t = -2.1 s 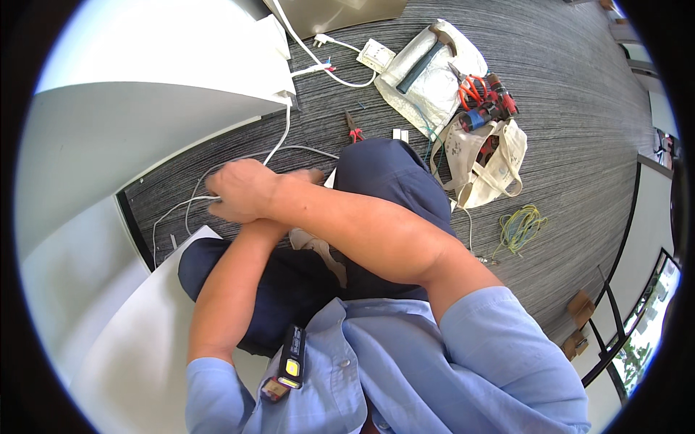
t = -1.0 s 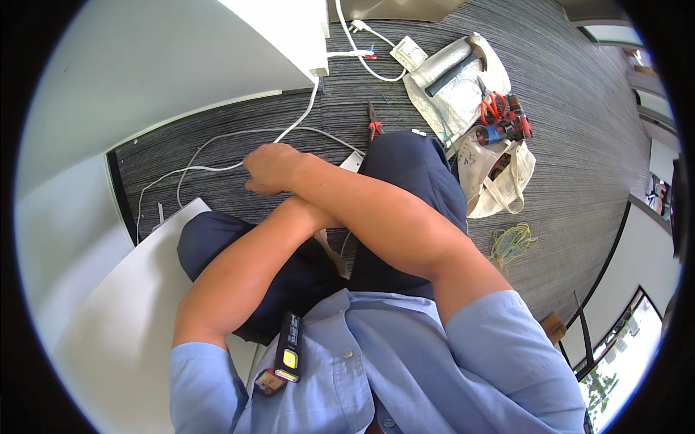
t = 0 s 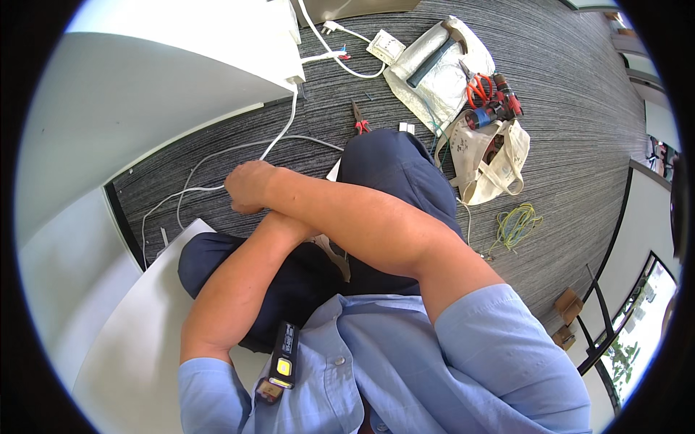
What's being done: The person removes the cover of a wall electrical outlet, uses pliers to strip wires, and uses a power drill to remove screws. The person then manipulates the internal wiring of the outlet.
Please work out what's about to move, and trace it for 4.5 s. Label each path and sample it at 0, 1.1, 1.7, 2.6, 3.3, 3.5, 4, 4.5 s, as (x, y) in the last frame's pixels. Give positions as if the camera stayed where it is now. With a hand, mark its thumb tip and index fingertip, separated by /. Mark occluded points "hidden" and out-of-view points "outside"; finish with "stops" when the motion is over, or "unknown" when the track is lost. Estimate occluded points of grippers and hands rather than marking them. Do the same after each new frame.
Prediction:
left hand: (337, 213)/(332, 198) (328, 211)/(321, 196) (272, 165)/(263, 170) (244, 86)/(239, 103) (254, 87)/(244, 98) (250, 93)/(244, 98) (243, 98)/(237, 96) (234, 96)/(230, 92)
right hand: (243, 202)/(249, 195) (238, 204)/(244, 201) (181, 222)/(192, 217) (160, 247)/(185, 226) (176, 231)/(196, 217) (176, 232)/(193, 217) (170, 240)/(185, 225) (132, 233)/(155, 204)

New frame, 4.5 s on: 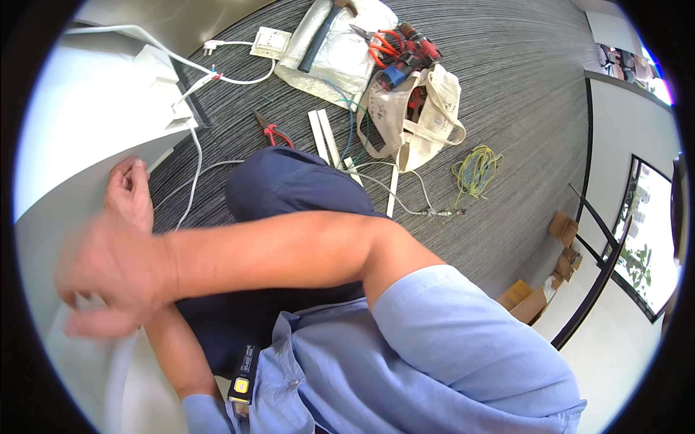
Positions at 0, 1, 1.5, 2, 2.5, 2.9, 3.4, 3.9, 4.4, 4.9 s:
red and black needle-nose pliers: (270, 129) (276, 129) (384, 176) (355, 183) (349, 167) (358, 116) (321, 154) (352, 123) (367, 194) (358, 155)
white square socket cover plate: (261, 184) (261, 184) (261, 184) (261, 184) (278, 177) (270, 144) (266, 133) stops
blue and green wire bundle: (351, 128) (351, 128) (351, 128) (351, 128) (351, 128) (318, 130) (325, 132) (323, 136) (333, 113) (333, 113)
white plastic trunking strip: (318, 137) (318, 137) (318, 137) (318, 137) (318, 137) (318, 137) (318, 137) (314, 104) (321, 105) (321, 105)
white plastic trunking strip: (330, 138) (330, 138) (330, 138) (330, 138) (330, 138) (320, 98) stops
left hand: (136, 160)/(135, 156) (198, 143)/(194, 129) (228, 160)/(225, 158) (259, 136)/(253, 137) (280, 184)/(270, 181) (272, 148)/(269, 157) (277, 140)/(275, 141) (260, 139)/(251, 144) (275, 135)/(275, 136) (246, 145)/(246, 145)
right hand: (84, 327)/(90, 300) (280, 139)/(286, 143) (388, 177)/(381, 181) (355, 198)/(359, 191) (335, 176)/(340, 182) (342, 118)/(345, 115) (315, 169)/(315, 167) (348, 132)/(349, 130) (381, 206)/(378, 204) (350, 172)/(348, 172)

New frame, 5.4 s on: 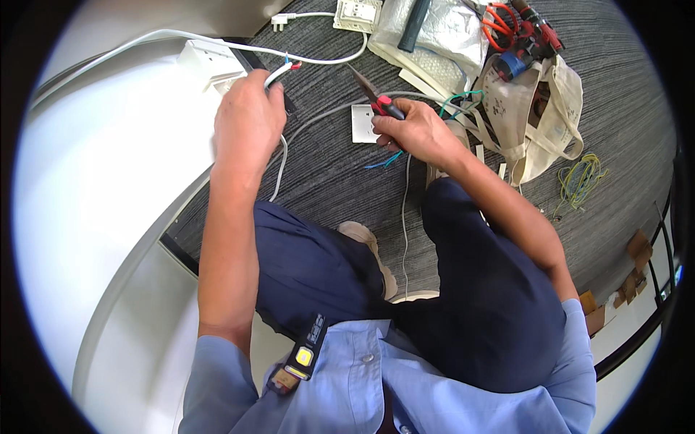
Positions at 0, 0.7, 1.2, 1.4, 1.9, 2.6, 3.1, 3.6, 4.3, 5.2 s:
red and black needle-nose pliers: (382, 103) (319, 117) (319, 123) (335, 99) (331, 85) (329, 90) (334, 88) (346, 84) (346, 104) (327, 118)
left hand: (276, 86)/(266, 83) (263, 90)/(264, 93) (261, 87)/(263, 90) (263, 81)/(265, 81) (266, 77)/(270, 78) (265, 76)/(268, 78) (266, 79)/(272, 83) stops
right hand: (375, 122)/(384, 125) (327, 115)/(318, 147) (320, 128)/(324, 157) (335, 120)/(354, 125) (338, 106)/(354, 106) (329, 105)/(351, 97) (331, 99)/(355, 91) (348, 104)/(367, 84) (340, 124)/(323, 135) (329, 132)/(321, 139)

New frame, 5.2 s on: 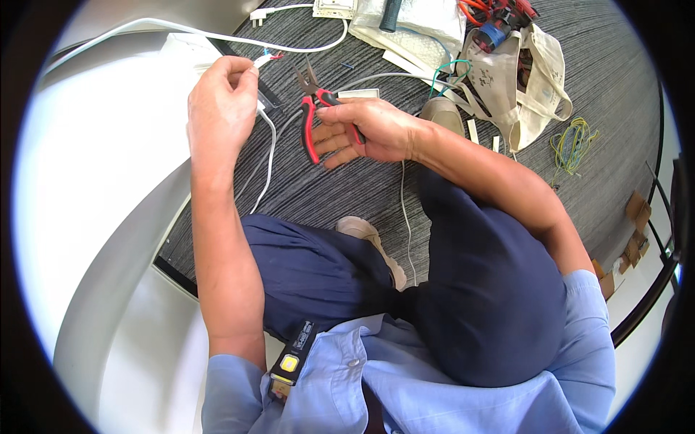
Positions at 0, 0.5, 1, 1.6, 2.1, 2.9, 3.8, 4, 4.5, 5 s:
red and black needle-nose pliers: (316, 100) (312, 73) (297, 75) (298, 70) (298, 78) (365, 65) (322, 94) (320, 94) (312, 68) (321, 51)
left hand: (251, 68)/(248, 68) (249, 69)/(249, 65) (252, 74)/(252, 67) (252, 75)/(252, 70) (258, 77)/(254, 72) (251, 73)/(246, 72) (249, 70)/(247, 72) (251, 71)/(247, 74) (255, 74)/(256, 77) (261, 83)/(259, 80)
right hand: (320, 112)/(311, 123) (312, 88)/(302, 101) (303, 84)/(292, 104) (299, 75)/(297, 94) (311, 72)/(292, 97) (351, 65)/(346, 82) (326, 120)/(343, 128) (323, 117)/(340, 124) (311, 81)/(331, 100) (331, 68)/(345, 66)

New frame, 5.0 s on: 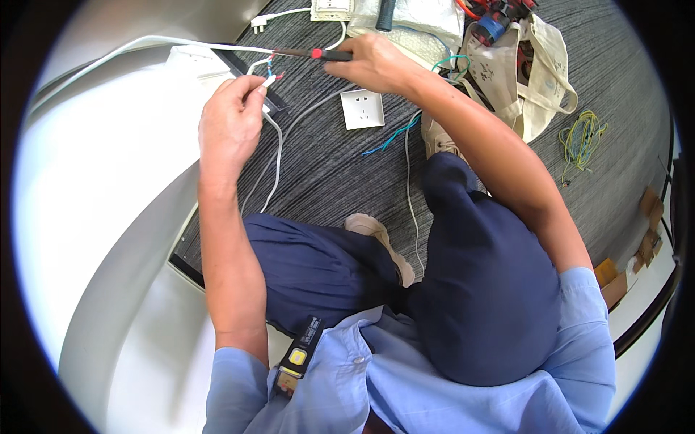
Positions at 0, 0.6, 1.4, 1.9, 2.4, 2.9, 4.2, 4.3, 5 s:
red and black needle-nose pliers: (318, 54) (328, 98) (325, 106) (338, 118) (336, 87) (316, 89) (336, 81) (351, 81) (366, 104)
white sheathed cable with red and blue wire ends: (279, 150) (276, 152) (276, 161) (276, 171) (281, 103) (281, 104) (282, 113) (281, 112) (254, 102)
left hand: (261, 89)/(259, 85) (262, 91)/(261, 87) (276, 92)/(273, 93) (275, 100)/(274, 91) (271, 112)/(272, 103) (270, 113)/(271, 105) (271, 119)/(273, 110) (271, 118)/(272, 110) (252, 108)/(245, 107)
right hand: (328, 71)/(344, 68) (340, 118)/(354, 133) (334, 105)/(341, 127) (352, 128)/(355, 145) (353, 104)/(364, 106) (334, 104)/(346, 106) (349, 96)/(368, 97) (362, 95)/(380, 99) (375, 126)/(383, 122)

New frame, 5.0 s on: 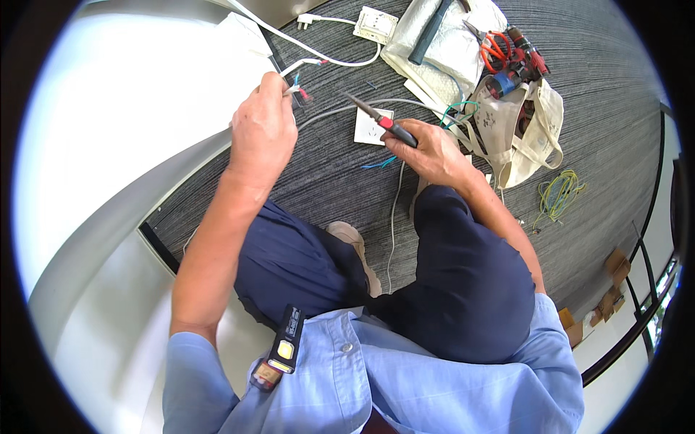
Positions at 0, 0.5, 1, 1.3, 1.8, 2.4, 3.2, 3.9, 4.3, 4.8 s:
red and black needle-nose pliers: (386, 123) (356, 96) (362, 91) (367, 97) (335, 93) (291, 75) (303, 95) (288, 98) stops
white sheathed cable with red and blue wire ends: (291, 90) (296, 92) (282, 151) (282, 157) (298, 112) (303, 119) (304, 109) (292, 123) (296, 132) (310, 167)
left hand: (288, 96)/(282, 92) (293, 97)/(288, 96) (313, 141)/(302, 139) (294, 108)/(294, 116) (306, 115)/(305, 126) (314, 131)/(309, 134) (313, 114)/(317, 115) (319, 118)/(317, 119) (322, 127)/(323, 127) (314, 106)/(320, 104)
right hand: (389, 143)/(395, 142) (370, 116)/(381, 106) (368, 111)/(382, 108) (372, 114)/(387, 114) (345, 116)/(363, 107) (320, 99)/(328, 92) (320, 115)/(334, 122) (301, 114)/(313, 104) (312, 114)/(312, 96) (317, 123)/(317, 96)

